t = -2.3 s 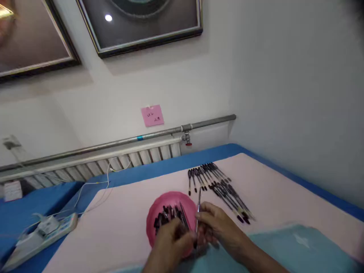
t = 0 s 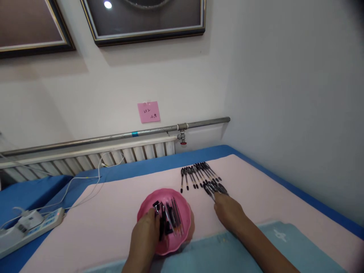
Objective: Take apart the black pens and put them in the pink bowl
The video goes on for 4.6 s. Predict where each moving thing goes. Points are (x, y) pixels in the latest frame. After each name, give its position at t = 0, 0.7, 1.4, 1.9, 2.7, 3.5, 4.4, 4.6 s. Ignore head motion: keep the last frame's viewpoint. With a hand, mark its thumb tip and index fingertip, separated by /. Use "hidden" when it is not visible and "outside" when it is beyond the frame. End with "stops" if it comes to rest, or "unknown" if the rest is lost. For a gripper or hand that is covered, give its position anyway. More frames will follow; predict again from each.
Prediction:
black pen with clear barrel: (212, 196) (192, 241) (182, 236) (183, 237) (183, 238) (195, 238) (189, 230) (188, 239)
black pen cap: (156, 208) (149, 202) (167, 211) (167, 213) (168, 213) hidden hidden hidden
left hand: (157, 212)/(158, 216) (150, 197)/(147, 211) (166, 204)/(168, 209) (163, 202)/(167, 206) (164, 203)/(169, 207) (146, 198)/(141, 214) (160, 200)/(159, 215) (168, 202)/(167, 217)
right hand: (220, 203)/(213, 205) (191, 235)/(188, 237) (184, 240)/(185, 238) (179, 225)/(177, 236) (180, 230)/(183, 238) (187, 230)/(188, 232) (184, 224)/(187, 225) (184, 237)/(185, 229)

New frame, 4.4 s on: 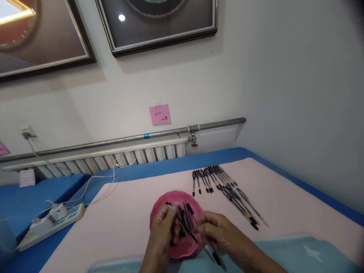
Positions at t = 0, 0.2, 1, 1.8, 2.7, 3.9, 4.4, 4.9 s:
black pen with clear barrel: (205, 236) (203, 245) (192, 226) (202, 233) (207, 254) (204, 216) (204, 217) hidden
left hand: (174, 203)/(173, 217) (182, 205)/(181, 220) (173, 217)/(177, 220) (181, 212)/(186, 221) (161, 199)/(157, 209) (203, 225)/(202, 242) (198, 220)/(203, 238) (173, 209)/(173, 224)
right hand: (199, 228)/(202, 231) (199, 243)/(199, 234) (189, 218)/(193, 217) (197, 224)/(200, 225) (198, 241)/(200, 243) (203, 208)/(204, 213) (205, 207)/(204, 209) unknown

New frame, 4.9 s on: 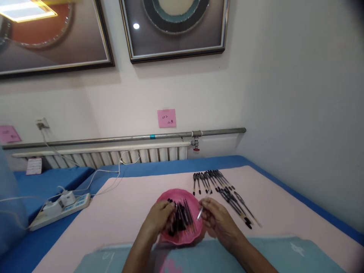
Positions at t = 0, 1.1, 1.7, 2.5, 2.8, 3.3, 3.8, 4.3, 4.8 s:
black pen with clear barrel: (234, 209) (236, 210) (223, 207) (196, 225) (194, 226) (185, 226) (183, 226) (184, 227) (188, 234)
left hand: (177, 202)/(176, 215) (155, 200)/(156, 198) (168, 202)/(170, 202) (164, 193)/(156, 203) (173, 196)/(174, 203) (173, 197)/(176, 203) (171, 196)/(175, 202) (173, 197)/(177, 203) (170, 194)/(168, 205)

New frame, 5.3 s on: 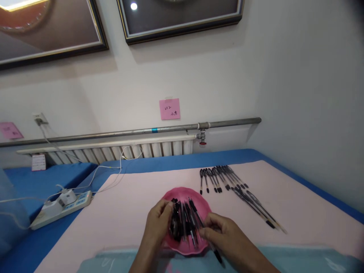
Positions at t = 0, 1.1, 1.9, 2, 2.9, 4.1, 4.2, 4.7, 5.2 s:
black pen with clear barrel: (206, 232) (209, 226) (208, 210) (208, 211) (204, 213) hidden hidden hidden hidden
black pen with clear barrel: hidden (255, 208) (255, 208) (255, 208) (255, 208) (251, 204) (251, 205) (206, 256) (211, 247)
left hand: (175, 200)/(176, 210) (177, 205)/(173, 218) (203, 225)/(204, 245) (206, 228)/(201, 242) (200, 224)/(197, 239) (173, 213)/(174, 217) (173, 212)/(175, 216) (190, 210)/(188, 220) (179, 208)/(180, 215)
right hand: (202, 231)/(209, 235) (202, 219)/(211, 229) (203, 210)/(204, 219) (203, 210)/(205, 220) (203, 209)/(201, 215) (257, 211)/(251, 208) (257, 211)/(252, 211) (212, 263)/(211, 262) (209, 244)/(211, 250)

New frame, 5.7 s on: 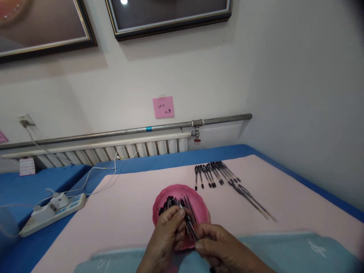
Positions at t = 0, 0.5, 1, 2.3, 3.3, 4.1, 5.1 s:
black pen with clear barrel: (198, 243) (197, 239) (193, 241) (202, 251) (196, 247) (208, 213) (208, 212)
left hand: (184, 207)/(187, 213) (180, 204)/(184, 208) (175, 202)/(180, 206) (167, 198)/(166, 208) (169, 198)/(169, 206) (201, 232)/(197, 237) (207, 231)/(204, 243)
right hand: (195, 242)/(201, 247) (195, 238)/(200, 250) (195, 237)/(195, 254) (200, 253)/(206, 246) (201, 257)/(204, 256) (203, 212)/(208, 220) (203, 216)/(202, 218)

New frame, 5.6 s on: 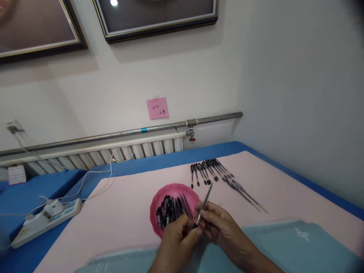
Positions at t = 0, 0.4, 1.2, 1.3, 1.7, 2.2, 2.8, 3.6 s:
black pen with clear barrel: (203, 206) (203, 207) (196, 198) (189, 200) (183, 209) hidden hidden hidden
black pen with clear barrel: (241, 193) (241, 193) (241, 193) (241, 193) (241, 193) (245, 194) (200, 236) (199, 237)
left hand: (202, 225)/(197, 235) (199, 223)/(194, 233) (171, 205)/(171, 217) (171, 207)/(171, 215) (173, 208)/(172, 216) (171, 207)/(172, 216) (165, 198)/(161, 211) (180, 205)/(185, 207)
right hand: (200, 209)/(197, 207) (200, 212)/(196, 207) (194, 205)/(191, 199) (191, 210)/(186, 198) (184, 211)/(182, 209) (247, 198)/(240, 199) (201, 234)/(199, 235) (196, 231)/(200, 240)

